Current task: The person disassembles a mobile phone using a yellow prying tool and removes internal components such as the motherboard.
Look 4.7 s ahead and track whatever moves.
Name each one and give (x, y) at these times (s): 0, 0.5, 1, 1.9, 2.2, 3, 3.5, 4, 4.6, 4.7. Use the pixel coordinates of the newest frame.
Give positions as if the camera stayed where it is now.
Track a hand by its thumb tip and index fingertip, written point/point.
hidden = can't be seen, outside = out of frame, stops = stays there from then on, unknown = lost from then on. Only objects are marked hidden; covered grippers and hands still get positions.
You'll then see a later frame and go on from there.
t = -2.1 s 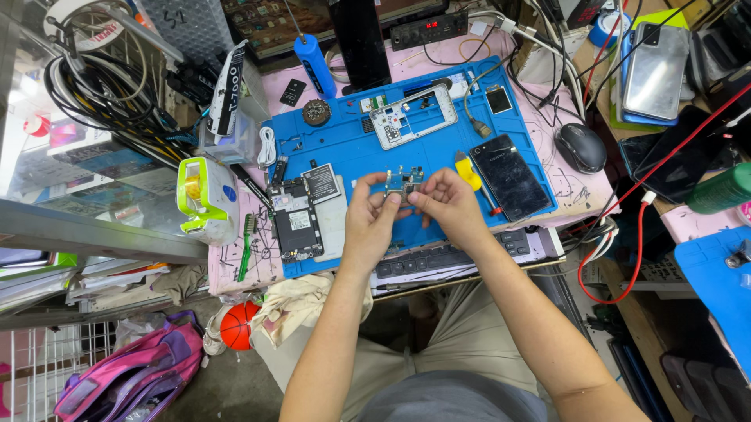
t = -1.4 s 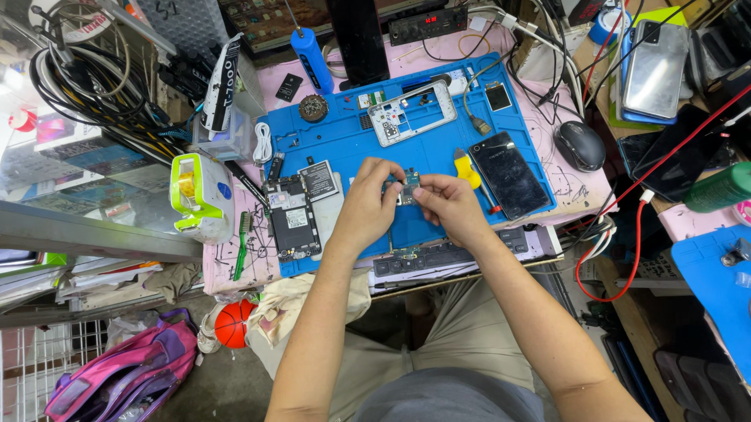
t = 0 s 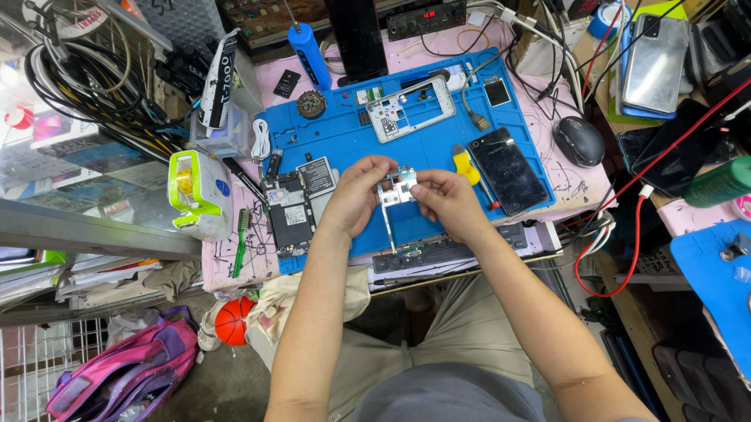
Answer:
phone motherboard: (397, 190) (424, 176) (440, 188) (433, 182) (429, 184) (429, 175) (434, 174) (428, 183) (411, 173) (410, 173)
tiny black camera module: (386, 184) hidden hidden (351, 144) stops
left hand: (389, 162)/(397, 162) (344, 158)/(348, 149) (353, 140)/(357, 131) (413, 173)/(410, 156) (411, 176)/(410, 168) (345, 139)/(353, 131) (386, 183)/(391, 171) (445, 237)/(429, 213) (402, 225)/(380, 181) (404, 224)/(388, 180)
right hand: (413, 189)/(407, 180) (438, 170)/(428, 165) (435, 185)/(429, 179) (443, 169)/(415, 182) (430, 182)/(412, 195) (432, 175)/(406, 175) (466, 145)/(407, 172) (440, 164)/(428, 175) (430, 180)/(416, 178) (431, 181)/(415, 180)

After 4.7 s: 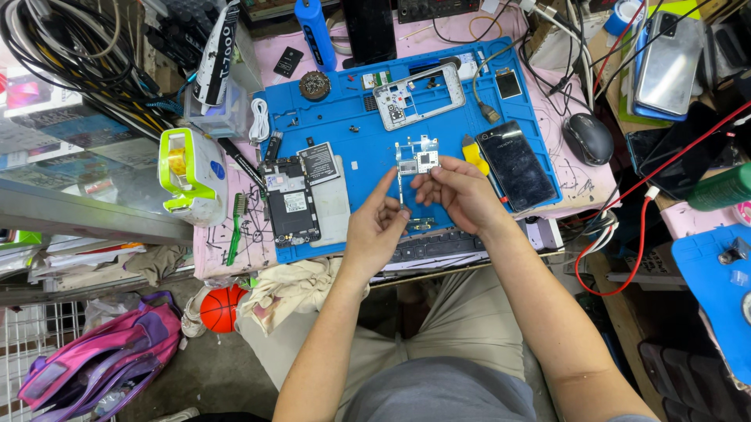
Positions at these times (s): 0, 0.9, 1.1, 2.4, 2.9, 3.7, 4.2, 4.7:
phone motherboard: (417, 161) (417, 161) (417, 161) (416, 165) (415, 161) (411, 168) (414, 171) (398, 175)
left hand: (408, 213)/(393, 167) (408, 217)/(393, 164) (408, 214)/(390, 163) (407, 218)/(395, 171) (407, 217)/(393, 168) (400, 207)/(390, 177) (408, 213)/(399, 184) (395, 206)/(393, 203)
right hand: (437, 170)/(420, 168) (433, 170)/(418, 173) (434, 168)/(419, 170) (434, 170)/(420, 169) (432, 173)/(420, 168) (420, 177)/(413, 178) (420, 179)/(415, 179) (434, 184)/(424, 171)

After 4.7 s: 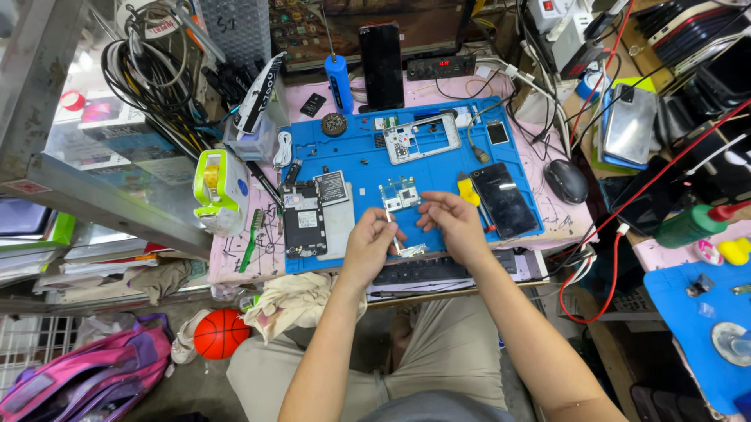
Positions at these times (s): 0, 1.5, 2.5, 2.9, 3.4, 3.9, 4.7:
phone motherboard: (400, 198) (407, 190) (413, 199) (422, 199) stops
phone screen assembly with black back: (304, 218) (304, 218) (304, 218) (304, 218) (304, 218) (304, 218) (310, 202)
left hand: (396, 224)/(395, 222) (398, 219)/(397, 213) (400, 226)/(399, 210) (407, 222)/(400, 210) (369, 162)/(368, 152) (337, 144)/(336, 133) (328, 223)/(281, 185)
right hand: (431, 209)/(422, 198) (517, 188)/(537, 155) (463, 212)/(467, 188) (442, 200)/(436, 182) (451, 201)/(445, 184) (450, 203)/(444, 190) (450, 204)/(444, 195)

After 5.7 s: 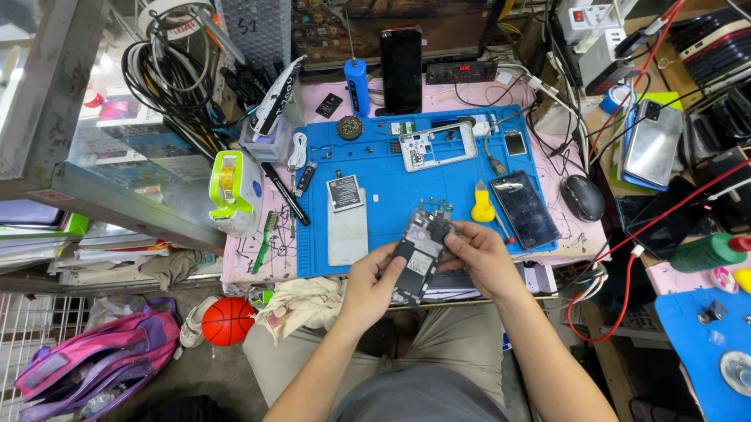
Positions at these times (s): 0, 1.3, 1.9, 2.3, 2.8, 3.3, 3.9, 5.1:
phone screen assembly with black back: (419, 257) (455, 247) (460, 243) (464, 244) (390, 204) (376, 201) (371, 201) (377, 177)
silver phone midframe: (438, 147) (438, 147) (438, 147) (438, 147) (438, 147) (431, 143) (446, 174) (432, 195)
phone battery: (344, 193) (355, 190) (322, 178) (318, 183) stops
left hand: (402, 259)/(408, 245) (364, 204)/(352, 169) (332, 191)/(317, 160) (329, 201)/(318, 171) (403, 219)/(400, 193) (352, 199)/(387, 194) (348, 200)/(382, 193) (407, 200)/(373, 162)
right hand: (450, 238)/(439, 230) (482, 222)/(435, 219) (482, 223)/(441, 218) (486, 221)/(446, 217) (417, 192)/(403, 194) (457, 138)/(462, 106) (481, 177)/(480, 168) (466, 196)/(464, 190)

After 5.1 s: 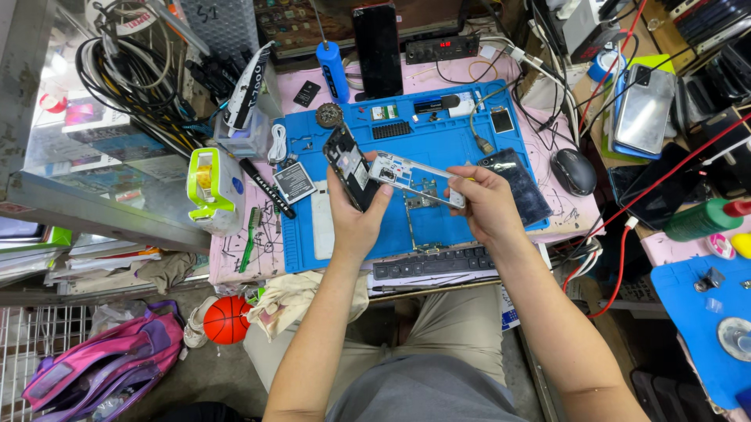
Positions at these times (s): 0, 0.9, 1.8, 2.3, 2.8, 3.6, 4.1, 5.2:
phone screen assembly with black back: (351, 169) (328, 167) (334, 166) (340, 154) (311, 164) (376, 162) (367, 152) (382, 187)
silver phone midframe: (418, 181) (404, 187) (409, 191) (409, 187) (434, 148) (439, 150) (427, 161) (451, 166)
left hand: (389, 189)/(350, 151) (376, 202)/(350, 156) (376, 197)/(362, 157) (372, 187)/(355, 147) (346, 194)/(319, 156) (404, 189)/(385, 148) (399, 179)/(378, 141) (345, 179)/(389, 163)
right hand: (453, 179)/(451, 172) (440, 195)/(442, 185) (439, 211)/(447, 200) (434, 208)/(444, 198) (464, 163)/(464, 162) (458, 175)/(467, 171) (442, 192)/(431, 185) (474, 193)/(462, 181)

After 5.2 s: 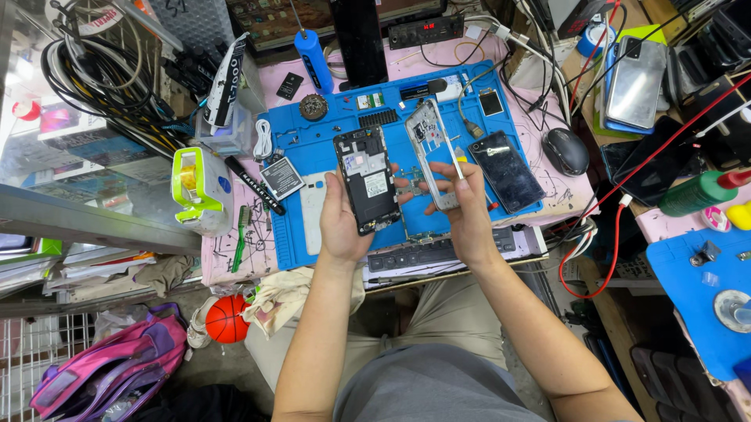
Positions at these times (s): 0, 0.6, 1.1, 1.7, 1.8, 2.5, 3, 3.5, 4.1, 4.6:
phone screen assembly with black back: (367, 179) (377, 182) (386, 179) (392, 182) (386, 182) (369, 188) (390, 188) (389, 188) (383, 183) (398, 188)
silver phone midframe: (435, 154) (431, 155) (397, 174) (397, 180) (390, 180) (402, 175) (398, 183) (394, 185) (385, 182) (398, 191)
left hand: (329, 173)/(373, 154) (351, 168)/(376, 152) (383, 176)/(357, 136) (397, 188)/(361, 137) (390, 184)/(351, 138) (378, 190)/(339, 135) (399, 198)/(365, 139) (403, 201)/(360, 143) (398, 205)/(355, 140) (360, 188)/(358, 164)
right hand: (462, 180)/(449, 168) (451, 192)/(440, 170) (414, 219)/(407, 182) (410, 226)/(402, 183) (402, 237)/(401, 188) (436, 209)/(420, 184) (420, 225)/(411, 192) (416, 227)/(408, 193) (405, 246)/(407, 197) (440, 202)/(433, 184)

